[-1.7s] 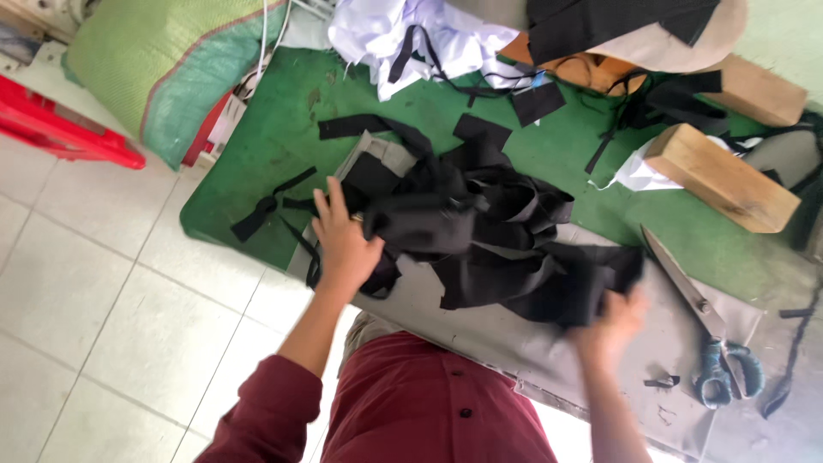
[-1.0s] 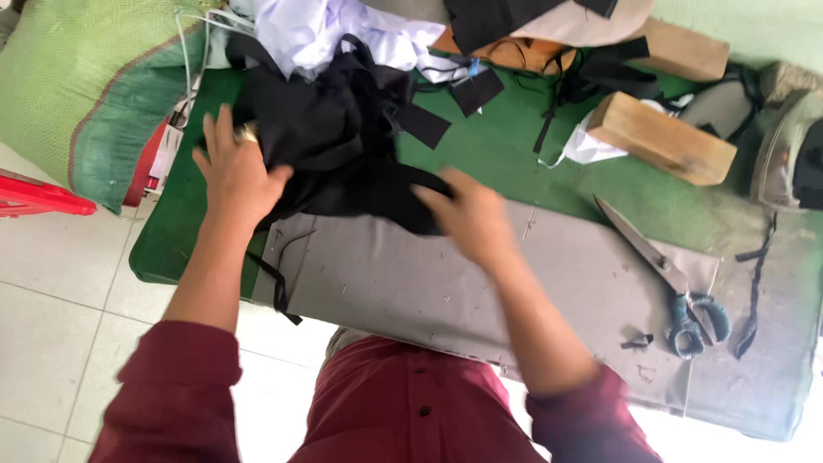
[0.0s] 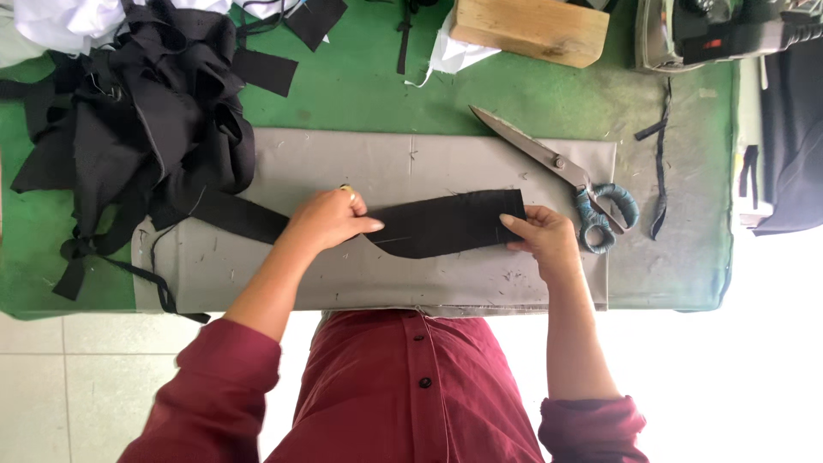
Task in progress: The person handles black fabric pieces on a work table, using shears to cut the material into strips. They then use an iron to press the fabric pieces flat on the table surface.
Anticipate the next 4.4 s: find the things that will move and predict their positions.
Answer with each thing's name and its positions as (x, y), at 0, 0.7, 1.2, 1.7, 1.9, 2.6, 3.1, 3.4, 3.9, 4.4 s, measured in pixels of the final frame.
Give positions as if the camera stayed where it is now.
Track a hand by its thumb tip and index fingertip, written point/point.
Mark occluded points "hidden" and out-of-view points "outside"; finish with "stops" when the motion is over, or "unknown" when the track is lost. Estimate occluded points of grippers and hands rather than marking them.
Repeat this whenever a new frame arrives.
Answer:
black fabric piece with chalk marks: (447, 223) (445, 230) (401, 223) (362, 163) (343, 149) (393, 248) (393, 258) stops
left hand: (378, 228)/(363, 219) (372, 231)/(364, 225) (330, 215)/(325, 213) (286, 130)/(275, 135) (263, 157)/(267, 159) (329, 229)/(332, 219) (322, 233)/(322, 240) (319, 239)/(323, 239) (317, 234)/(322, 236) (322, 241)/(324, 234)
right hand: (502, 218)/(513, 214) (504, 226)/(513, 231) (470, 222)/(471, 235) (420, 165)/(440, 124) (408, 162)/(409, 144) (455, 244)/(456, 234) (463, 260)/(453, 260) (464, 261)/(453, 259) (467, 257)/(455, 255) (470, 260)/(448, 253)

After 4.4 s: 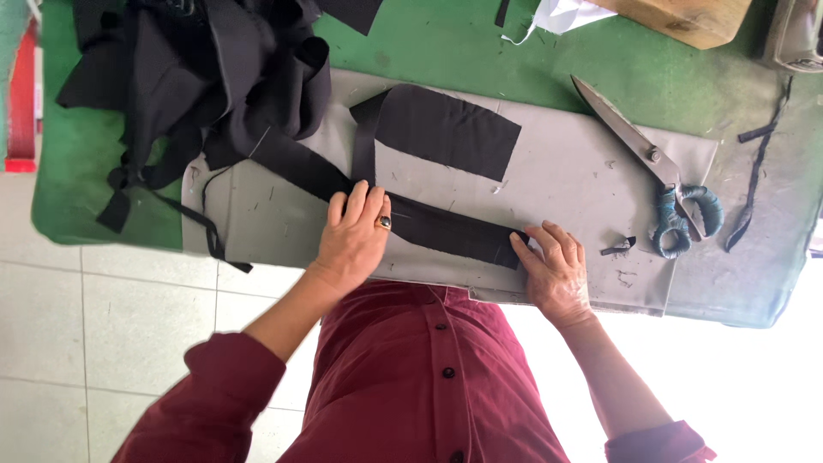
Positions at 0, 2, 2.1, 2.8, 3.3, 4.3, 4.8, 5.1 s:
black fabric piece with chalk marks: (453, 233) (446, 232) (445, 232) (452, 236) (410, 225) (446, 238) (458, 244) (428, 231)
steam iron: (797, 35) (787, 137) (786, 139) (553, 244) (501, 229) (563, 245) (613, 263) (521, 236)
left hand: (383, 208)/(385, 201) (475, 262)/(493, 242) (476, 264)/(492, 244) (442, 244)/(429, 217) (372, 221)/(375, 211) (384, 214)/(401, 193) (373, 205)/(381, 215) (381, 198)/(382, 206)

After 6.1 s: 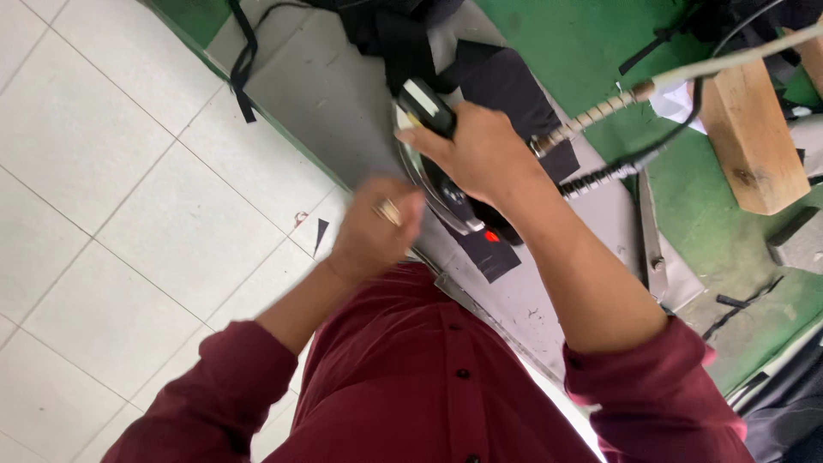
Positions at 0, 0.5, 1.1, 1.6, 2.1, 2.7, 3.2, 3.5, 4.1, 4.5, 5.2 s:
black fabric piece with chalk marks: (486, 251) (473, 235) (481, 255) (443, 201) (450, 171) (488, 208) (530, 247) (554, 270) stops
steam iron: (447, 161) (443, 165) (466, 198) (500, 237) (524, 216) (502, 148) (538, 213) (581, 277) (601, 321) (595, 337) (629, 408)
wooden pressing block: (752, 135) (752, 135) (752, 135) (752, 135) (752, 135) (752, 135) (633, 155) (572, 165) (453, 184) (469, 204) (505, 255)
left hand: (419, 210)/(423, 199) (513, 324)/(514, 269) (540, 320)/(522, 262) (465, 272)/(466, 251) (425, 199)/(455, 130) (437, 118)/(463, 82) unknown
right hand: (407, 132)/(447, 139) (386, 121)/(429, 128) (408, 151)/(451, 169) (465, 210)/(495, 203) (484, 237)/(515, 236) (425, 176)/(461, 192) (435, 220)/(472, 228) (475, 281)/(508, 292) (516, 327)/(540, 339) (519, 333)/(540, 344) (596, 392)/(602, 403)

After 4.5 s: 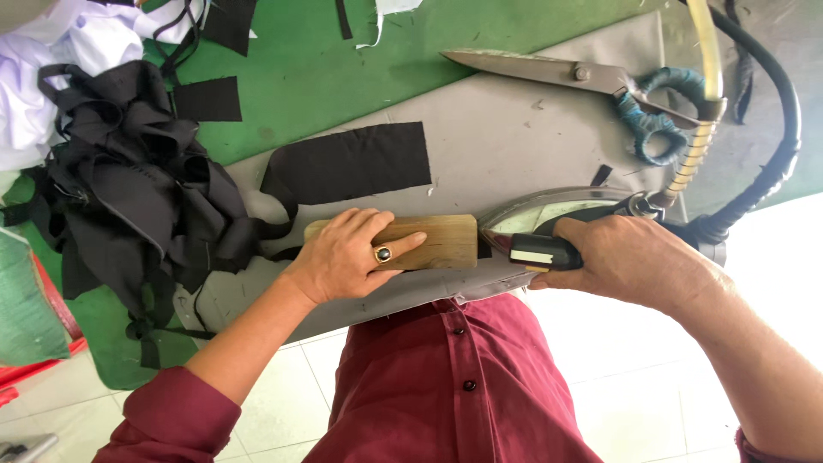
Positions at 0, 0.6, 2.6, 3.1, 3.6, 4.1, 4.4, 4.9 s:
black fabric piece with chalk marks: (484, 247) (484, 247) (484, 247) (409, 254) (411, 251) (397, 258) (395, 256) (380, 271)
steam iron: (572, 231) (669, 243) outside stops
wooden pressing block: (396, 244) (469, 228) (308, 70) (263, 95) stops
tailor's shears with blue handles: (595, 77) (595, 77) (595, 77) (595, 77) (600, 81) (552, 297) (419, 364) (394, 332)
left hand: (401, 272)/(426, 236) (476, 250)/(507, 218) (316, 112)/(315, 58) (353, 242)/(345, 230) (388, 283)/(360, 242) (353, 275)/(352, 268) (359, 275)/(349, 265) (318, 263)/(321, 265)
right hand: (534, 281)/(572, 254) (660, 237)/(688, 228) (507, 209)/(507, 207) (480, 228)/(488, 222) (661, 152)/(661, 90) (571, 342)/(558, 320) (437, 438)/(441, 404) (402, 403)/(404, 389)

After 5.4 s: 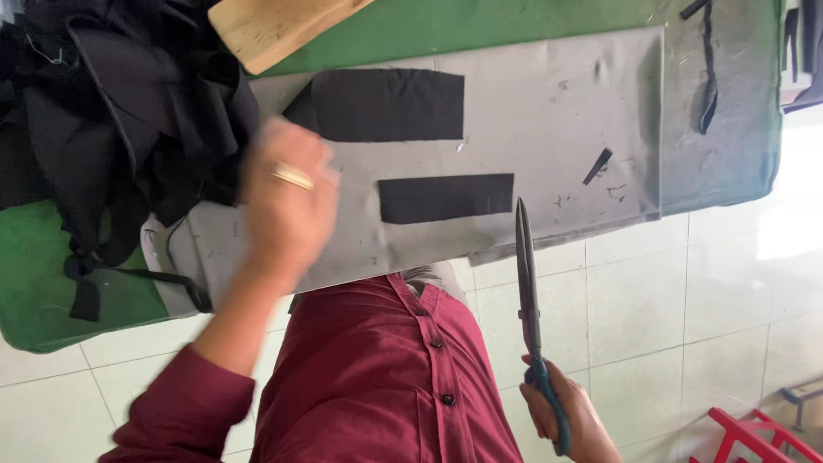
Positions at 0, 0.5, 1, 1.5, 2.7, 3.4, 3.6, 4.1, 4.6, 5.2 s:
black fabric piece with chalk marks: (446, 198) (450, 194) (445, 198) (479, 193) (302, 3) stops
black fabric piece with curved edge: (388, 105) (388, 105) (388, 105) (388, 105) (388, 105) (427, 189) (427, 188) (446, 195) (450, 195) (461, 197)
tailor's shears with blue handles: (529, 315) (497, 274) (603, 197) (607, 111) stops
left hand: (313, 173)/(321, 151) (445, 253)/(432, 191) (402, 195)/(397, 175) (444, 197)/(438, 197) (295, 51)/(274, 54) (346, 179)/(345, 178) (357, 179)/(357, 173) (390, 183)/(395, 178) (385, 197)/(387, 207) (473, 249)/(448, 185)
right hand: (520, 387)/(515, 368) (479, 347)/(473, 345) (585, 242)/(612, 229) (570, 175)/(571, 150) (440, 51)/(448, 43) (493, 178)/(492, 159) (487, 167)/(484, 156) (504, 167)/(496, 172) (508, 175)/(493, 179) (510, 179)/(494, 183)

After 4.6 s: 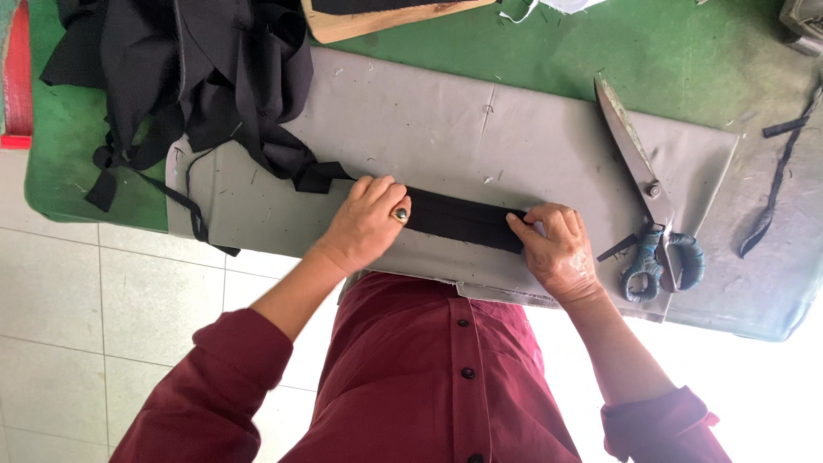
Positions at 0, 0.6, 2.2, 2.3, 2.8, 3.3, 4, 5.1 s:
black fabric piece with curved edge: (463, 220) (473, 226) (439, 216) (437, 223) (427, 215) (412, 216) (450, 227) (376, 205)
steam iron: (805, 23) (805, 23) hidden (727, 204) (553, 263) (535, 243) (615, 310) (480, 209)
left hand: (400, 199)/(399, 208) (464, 279)/(464, 209) (492, 271)/(504, 222) (487, 273)/(500, 225) (459, 273)/(469, 224) (401, 252)/(387, 202) (443, 266)/(441, 208) (387, 246)/(355, 182)

